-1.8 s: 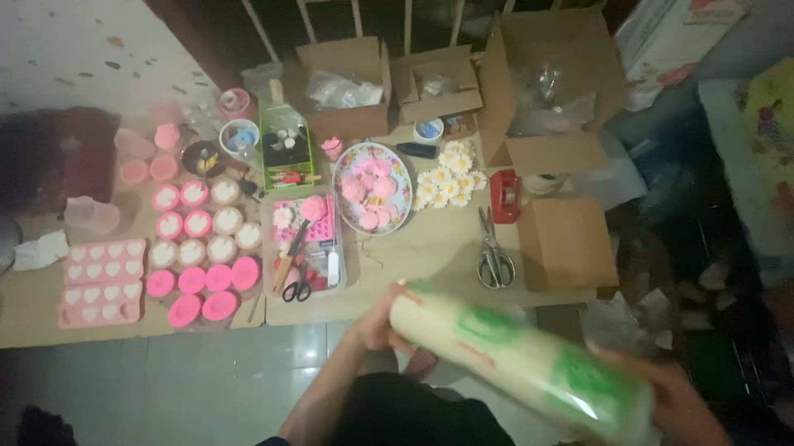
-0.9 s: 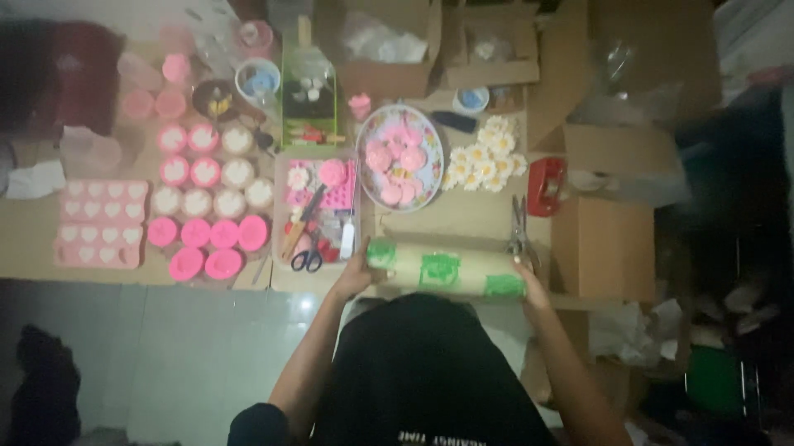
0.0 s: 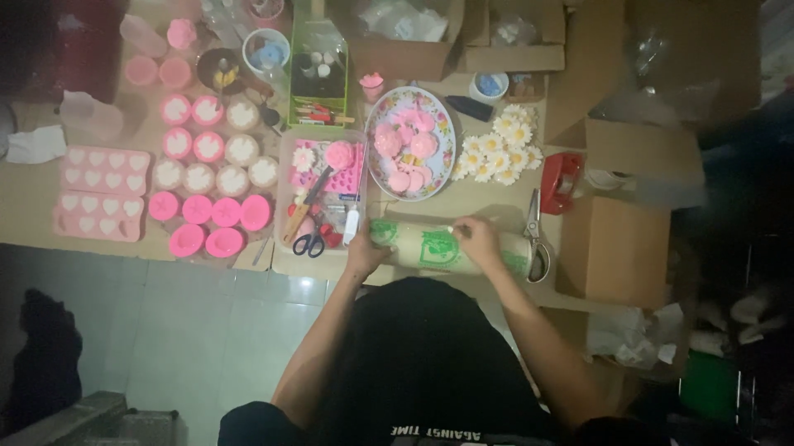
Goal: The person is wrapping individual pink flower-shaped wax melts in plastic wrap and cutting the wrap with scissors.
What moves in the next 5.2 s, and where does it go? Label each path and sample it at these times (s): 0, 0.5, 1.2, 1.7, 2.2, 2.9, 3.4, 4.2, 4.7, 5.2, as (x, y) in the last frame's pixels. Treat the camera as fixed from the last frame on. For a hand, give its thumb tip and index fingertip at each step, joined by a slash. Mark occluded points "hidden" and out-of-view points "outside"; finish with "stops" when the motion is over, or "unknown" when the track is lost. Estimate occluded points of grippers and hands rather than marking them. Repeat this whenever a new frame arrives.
roll of plastic wrap with green print: (444, 248) (446, 244) (426, 243) (433, 238) (450, 236) stops
large silver scissors: (535, 240) (535, 240) (535, 240) (535, 240) (535, 240) (535, 240) (535, 240) (535, 240) (542, 228) (641, 240)
pink flower-shaped wax melt: (398, 182) (398, 182) (360, 128) (397, 147) (440, 210) (451, 208) (456, 203) (485, 197) (490, 207) (480, 209)
left hand: (391, 249)/(369, 217) (449, 232)/(452, 220) (440, 236)/(446, 229) (439, 233)/(446, 228) (452, 205)/(458, 202) (450, 195)/(454, 187) (451, 200)/(447, 198) (448, 220)/(449, 219) (449, 220)/(434, 222) (441, 216)/(438, 220)
right hand: (453, 232)/(455, 220) (455, 225)/(455, 221) (393, 182)/(394, 164) (428, 191)/(427, 176) (456, 202)/(445, 201) (445, 225)/(449, 197) (443, 232)/(443, 213) (552, 239)/(553, 234) (541, 262)/(544, 259) (616, 270)/(650, 260)

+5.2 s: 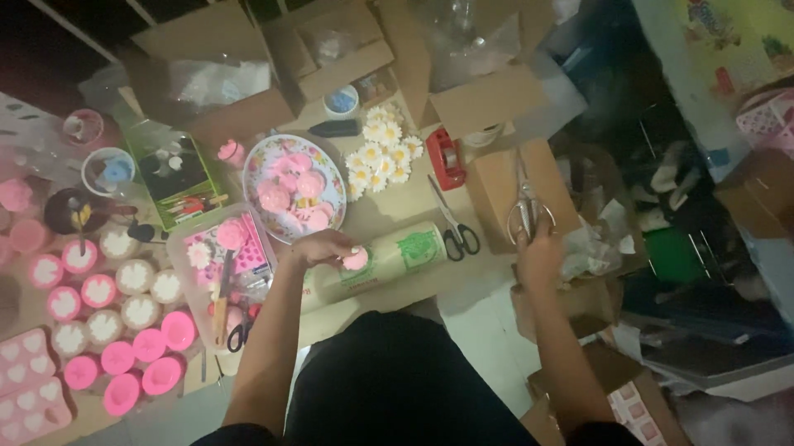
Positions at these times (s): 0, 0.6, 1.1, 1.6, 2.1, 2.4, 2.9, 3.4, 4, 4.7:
large black-handled scissors: (453, 223) (448, 242) (466, 325) (400, 290) (419, 284) (422, 278) (379, 288) (386, 288) (449, 249) (448, 264)
pink flower-shaped wax melt: (355, 259) (354, 260) (360, 257) (357, 257) (357, 254) (353, 250) (351, 247) (338, 214) (345, 198) (356, 212)
left hand: (355, 251)/(357, 254) (356, 252)/(355, 255) (360, 251)/(357, 255) (357, 250)/(356, 252) (353, 252)/(359, 246) (350, 247)/(354, 242) (348, 244)/(353, 240) (331, 216)/(334, 209) (338, 205)/(344, 195) (346, 219)/(355, 208)
right hand: (520, 231)/(542, 209) (460, 261)/(462, 245) (466, 336)/(465, 347) (411, 291)/(407, 307) (434, 300)/(442, 267) (442, 299)/(445, 273) (398, 313)/(406, 296) (398, 308)/(401, 299) (447, 268)/(462, 252) (380, 225)/(382, 219)

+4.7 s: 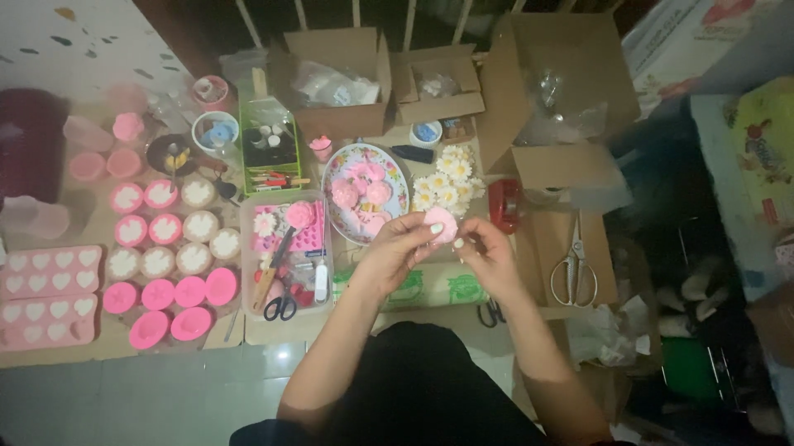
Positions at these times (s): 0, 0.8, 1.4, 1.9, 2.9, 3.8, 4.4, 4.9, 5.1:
pink flower-shaped wax melt: (439, 225) (467, 230) (517, 237) (516, 231) (501, 223) (502, 234) (505, 217) (473, 218) (457, 226)
left hand: (432, 228)/(440, 221) (455, 219)/(467, 223) (519, 227)/(522, 235) (494, 211)/(515, 232) (485, 220)/(497, 212) (509, 235)/(521, 217) (503, 228)/(500, 208) (454, 218)/(454, 200) (426, 213)/(441, 204)
right hand: (457, 243)/(458, 238) (483, 239)/(487, 225) (520, 231)/(529, 219) (542, 234)/(537, 219) (533, 218)/(527, 228) (506, 237)/(494, 225) (518, 240)/(530, 203) (490, 214)/(493, 206) (482, 218)/(485, 211)

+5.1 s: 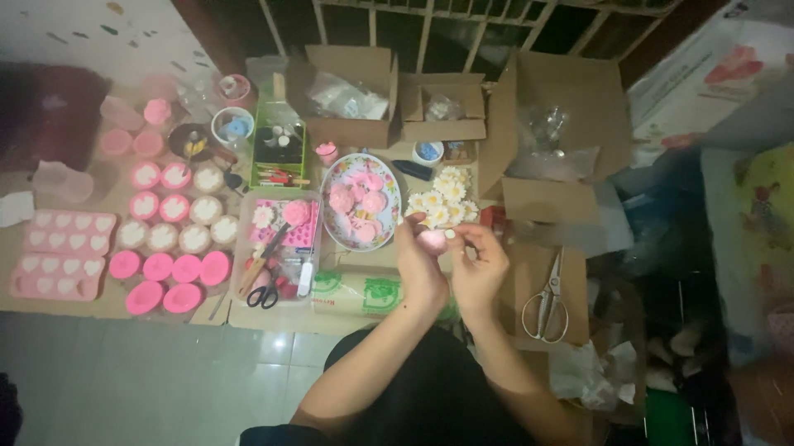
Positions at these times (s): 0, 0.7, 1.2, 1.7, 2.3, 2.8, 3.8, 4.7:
pink flower-shaped wax melt: (432, 240) (429, 250) (426, 257) (419, 261) (424, 264) (425, 265) (422, 259) hidden
left hand: (404, 224)/(421, 217) (419, 217)/(427, 218) (403, 207)/(414, 253) (397, 200)/(407, 251) (406, 210)/(432, 246) (396, 223)/(427, 220) (391, 223)/(430, 236) (374, 216)/(374, 211)
right hand: (455, 235)/(459, 229) (439, 247)/(439, 240) (448, 244)/(436, 233) (435, 284)/(436, 267) (435, 270)/(443, 260) (441, 274)/(442, 267) (433, 260)/(426, 261) (450, 285)/(448, 282)

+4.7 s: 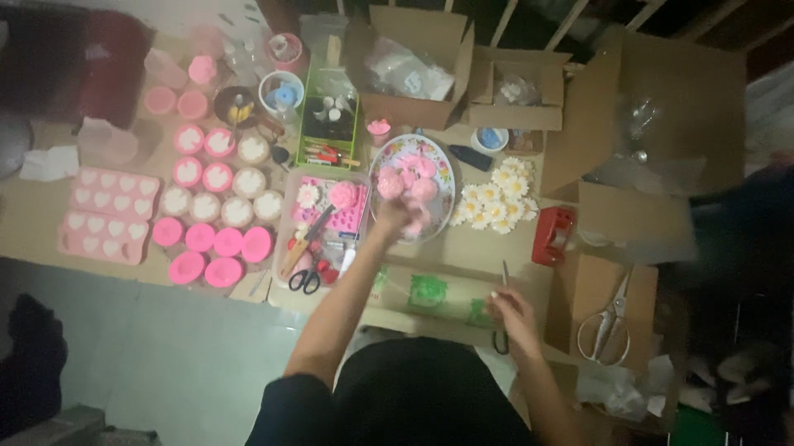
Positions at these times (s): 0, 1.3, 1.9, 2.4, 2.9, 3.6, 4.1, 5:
roll of plastic wrap with green print: (434, 295) (433, 293) (434, 292) (435, 293) (438, 297) (440, 288) (443, 279) (442, 271)
left hand: (417, 207)/(417, 202) (352, 286)/(348, 278) (359, 280)/(356, 271) (355, 284)/(351, 275) (363, 275)/(371, 261) (366, 262)/(378, 251) (361, 267)/(371, 266) (358, 254)/(365, 253)
right hand: (495, 296)/(492, 290) (511, 297)/(508, 298) (433, 287)/(436, 269) (387, 267)/(388, 265) (392, 273)/(395, 271) (390, 275)/(391, 263) (402, 270)/(403, 266) (399, 222)/(401, 212)

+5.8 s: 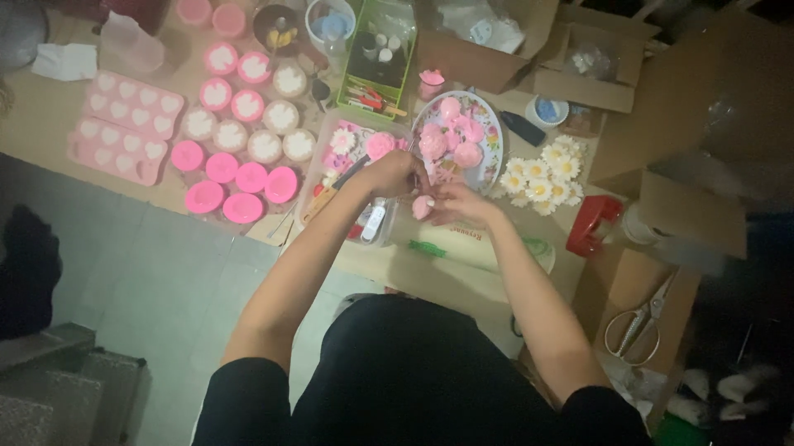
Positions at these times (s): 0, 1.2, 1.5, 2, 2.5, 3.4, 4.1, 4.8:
large silver scissors: (641, 318) (641, 318) (641, 318) (641, 318) (663, 321) (463, 255) (466, 245) (440, 247)
pink flower-shaped wax melt: (422, 207) (431, 216) (430, 217) (429, 216) (435, 215) (428, 208) (433, 205) (436, 194)
left hand: (408, 187)/(427, 188) (428, 225)/(432, 206) (426, 222)/(431, 210) (425, 215)/(430, 213) (435, 211)/(438, 213) (428, 204)/(432, 205) (433, 204)/(437, 203) (435, 192)/(436, 192)
right hand: (431, 204)/(423, 198) (427, 232)/(425, 213) (440, 227)/(454, 198) (590, 344)/(600, 340) (641, 341)/(655, 332) (481, 250)/(454, 274) (473, 271)/(484, 238) (444, 267)/(455, 242)

